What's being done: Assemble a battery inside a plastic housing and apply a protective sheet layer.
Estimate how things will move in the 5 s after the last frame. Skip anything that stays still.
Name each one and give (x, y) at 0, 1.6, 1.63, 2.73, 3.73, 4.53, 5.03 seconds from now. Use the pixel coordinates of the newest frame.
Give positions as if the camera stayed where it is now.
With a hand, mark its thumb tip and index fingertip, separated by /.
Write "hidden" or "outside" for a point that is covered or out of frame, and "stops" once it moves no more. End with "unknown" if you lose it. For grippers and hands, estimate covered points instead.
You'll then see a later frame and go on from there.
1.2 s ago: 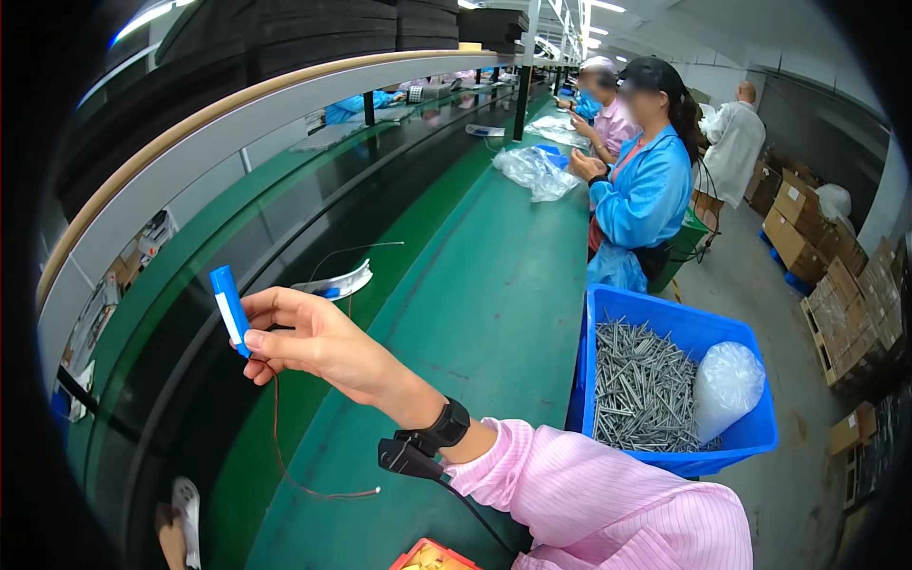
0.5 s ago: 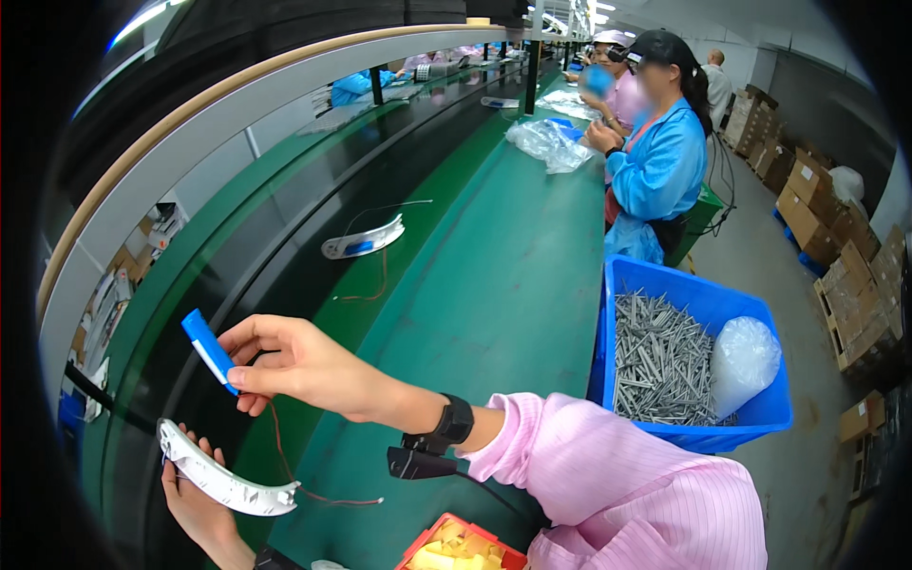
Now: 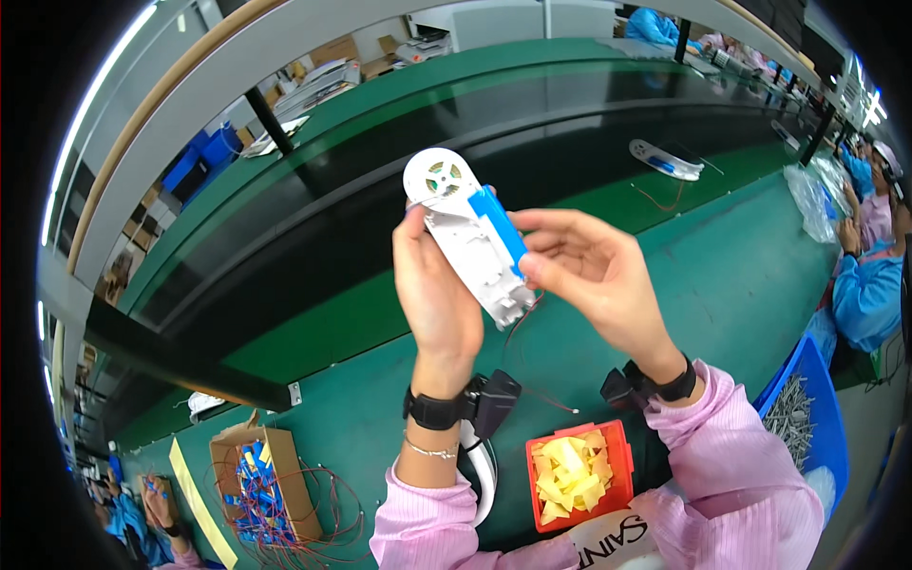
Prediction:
blue battery with wire: (500, 231) (488, 223) (492, 213) hidden hidden hidden hidden
white curved plastic housing: (467, 238) (532, 216) (533, 209) (656, 164) stops
blue battery with wire: hidden hidden hidden hidden (517, 230) (513, 283) (511, 290)
yellow adhesive backing paper: hidden hidden hidden hidden (512, 229) (501, 281) (495, 290)
left hand: (415, 214)/(466, 183) (481, 205)/(486, 199) (474, 196)/(483, 194) (253, 443)/(249, 431) (412, 289)/(435, 302) (491, 292)/(487, 283) (486, 300)/(478, 293)
right hand: (531, 270)/(518, 228) (510, 245)/(505, 236) (513, 237)/(511, 225) (588, 221)/(568, 222) (537, 237)/(523, 225) (521, 296)/(501, 258) (516, 308)/(500, 260)

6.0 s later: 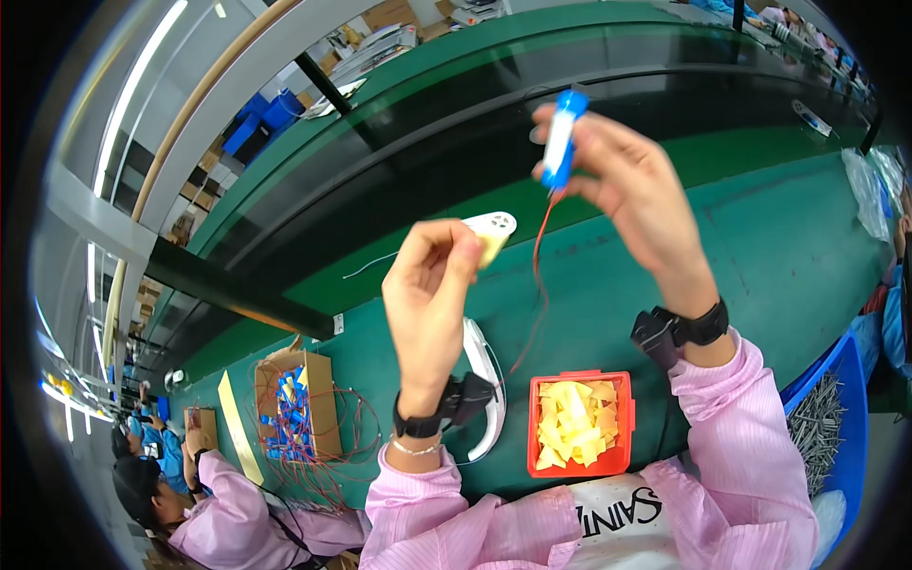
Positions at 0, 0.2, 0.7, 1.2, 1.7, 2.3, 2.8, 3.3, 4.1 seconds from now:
blue battery with wire: (561, 140) (631, 97) (617, 101) (594, 113) (512, 181) (482, 204) (474, 211) (543, 196) hidden
white curved plastic housing: (477, 228) (477, 228) (507, 235) (507, 177) (515, 181) (474, 183) (476, 183) (561, 205) (409, 213)
left hand: (490, 255)/(492, 249) (551, 355)/(553, 353) (501, 199)/(503, 206) (474, 145)/(514, 161) (440, 181)/(468, 129) (421, 221)/(423, 157) (434, 220)/(430, 166) (544, 212)/(523, 162) (404, 248)/(408, 237)
right hand: (591, 128)/(551, 117) (646, 97)/(617, 87) (621, 111)/(601, 93) (599, 122)/(584, 95) (522, 199)/(519, 164) (507, 229)/(503, 197) (512, 245)/(499, 218) (537, 184)/(520, 161) (620, 117)/(590, 108)

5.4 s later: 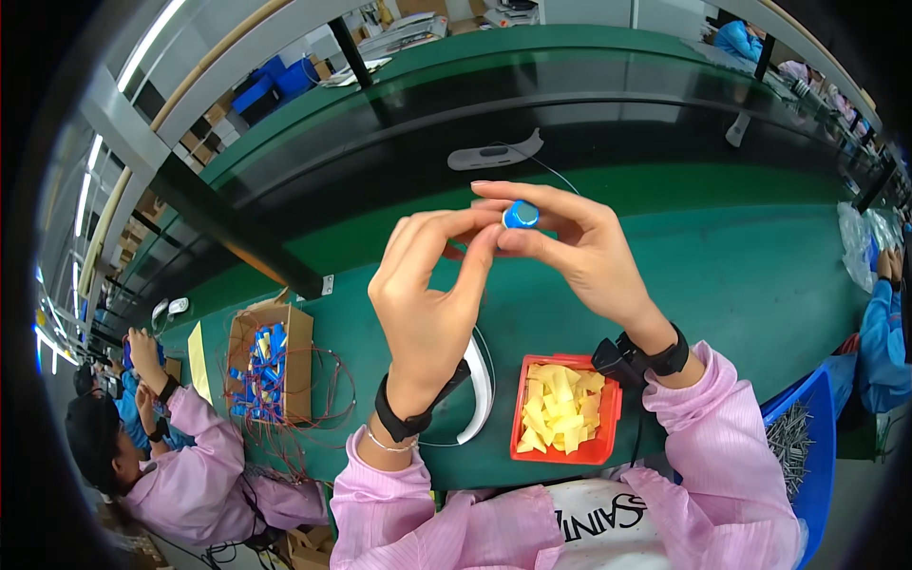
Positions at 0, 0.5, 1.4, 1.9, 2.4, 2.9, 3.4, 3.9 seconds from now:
blue battery with wire: (520, 217) (505, 218) (584, 130) (615, 131) (493, 206) (492, 202) (484, 195) (506, 171)
white curved plastic housing: (479, 385) (479, 385) (479, 385) (471, 370) (484, 203) (485, 184) (483, 176) (509, 147)
yellow adhesive backing paper: (504, 218) (520, 291) (538, 380) hidden hidden hidden hidden hidden
left hand: (480, 232)/(477, 217) (484, 236)/(478, 218) (555, 371)/(546, 363) (468, 323)/(445, 305) (441, 175)/(485, 159) (446, 173)/(472, 145) (428, 154)/(475, 122) (510, 158)/(504, 143)
right hand: (506, 236)/(483, 184) (502, 247)/(488, 171) (607, 134)/(579, 123) (632, 125)/(616, 111) (510, 228)/(504, 197) (511, 227)/(505, 200) (512, 218)/(518, 180) (515, 200)/(515, 185)

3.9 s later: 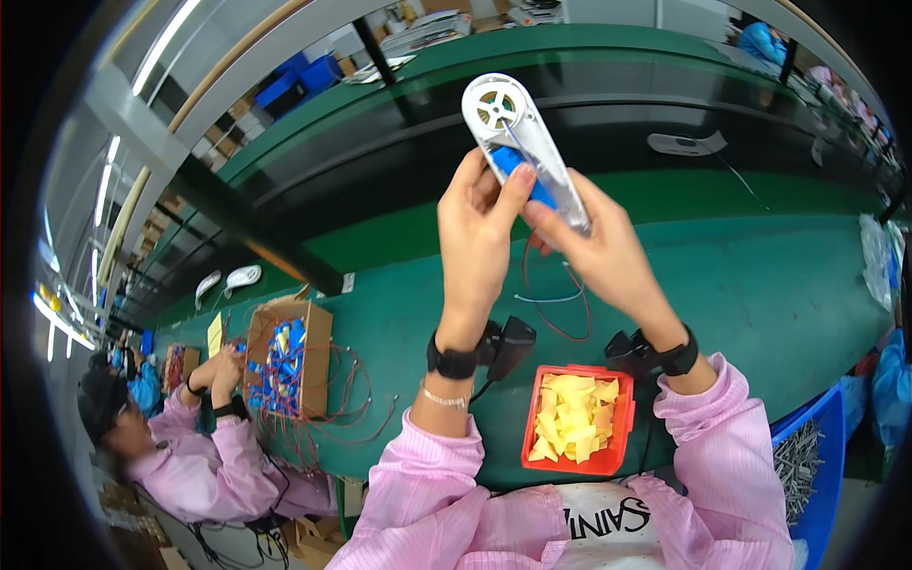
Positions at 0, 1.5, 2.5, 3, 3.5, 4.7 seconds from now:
white curved plastic housing: (526, 154) (734, 148) stops
blue battery with wire: hidden (249, 298) (535, 203) (532, 201) (537, 202) (527, 203)
yellow adhesive backing paper: hidden (244, 300) hidden hidden (523, 203) (515, 211)
left hand: (526, 166)/(521, 149) (254, 306)/(239, 307) (513, 209)/(507, 193) (511, 211)/(506, 201) (514, 213)/(508, 201) (505, 204)/(508, 201)
right hand: (532, 209)/(532, 193) (617, 170)/(600, 160) (533, 228)/(525, 184) (532, 229)/(527, 183) (538, 224)/(530, 178) (541, 233)/(523, 195)

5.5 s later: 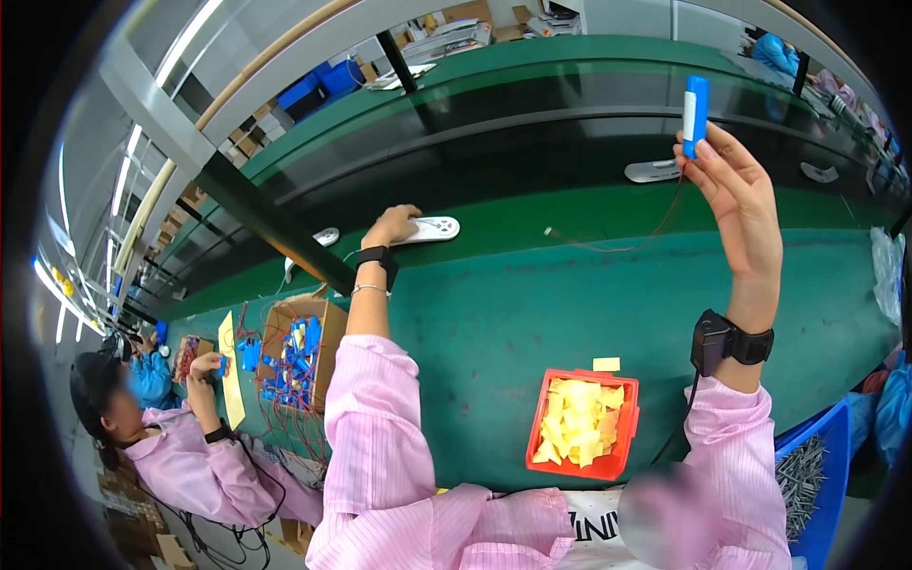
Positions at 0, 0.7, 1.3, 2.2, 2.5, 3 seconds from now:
blue battery with wire: (694, 117) (570, 171) (563, 178) (537, 184) (484, 191) hidden
white curved plastic housing: (420, 229) (568, 143) (556, 154) (564, 168) (501, 188) (690, 179)
white curved plastic housing: (314, 242) (314, 242) (314, 242) (314, 242) (314, 242) (398, 222)
left hand: (412, 225)/(416, 212) (521, 142)/(562, 131) (533, 159)/(562, 139) (529, 166)/(543, 158) (475, 185)/(482, 179) (416, 216)/(392, 189)
right hand: (706, 144)/(690, 122) (579, 205)/(578, 175) (582, 209)/(584, 184) (568, 211)/(571, 183) (625, 273)/(619, 242) (606, 337)/(599, 312)

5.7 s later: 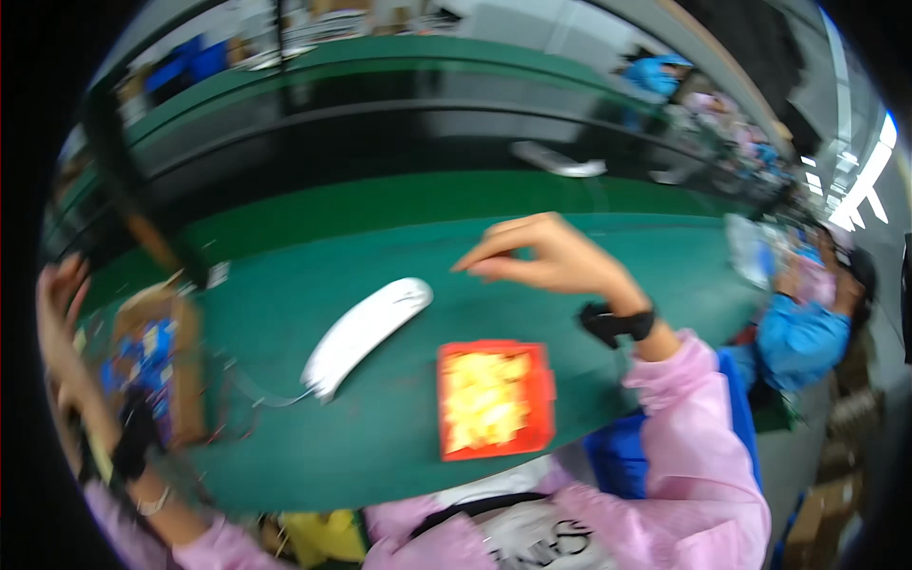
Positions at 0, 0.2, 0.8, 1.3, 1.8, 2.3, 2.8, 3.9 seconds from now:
blue battery with wire: hidden (181, 264) (477, 164) (493, 155) (478, 164) (484, 159) (539, 128) (442, 186)
white curved plastic housing: (365, 333) (365, 333) (365, 333) (365, 333) (365, 333) (365, 333) (365, 333) (437, 163)
yellow adhesive backing paper: hidden hidden hidden (483, 150) (467, 163) (452, 159) hidden hidden
right hand: (489, 270)/(475, 264) (471, 240)/(453, 221) (479, 180)/(455, 167) (496, 161)/(484, 125) (474, 185)/(477, 119) (510, 155)/(487, 133) (557, 133)/(543, 112) (454, 212)/(448, 176)

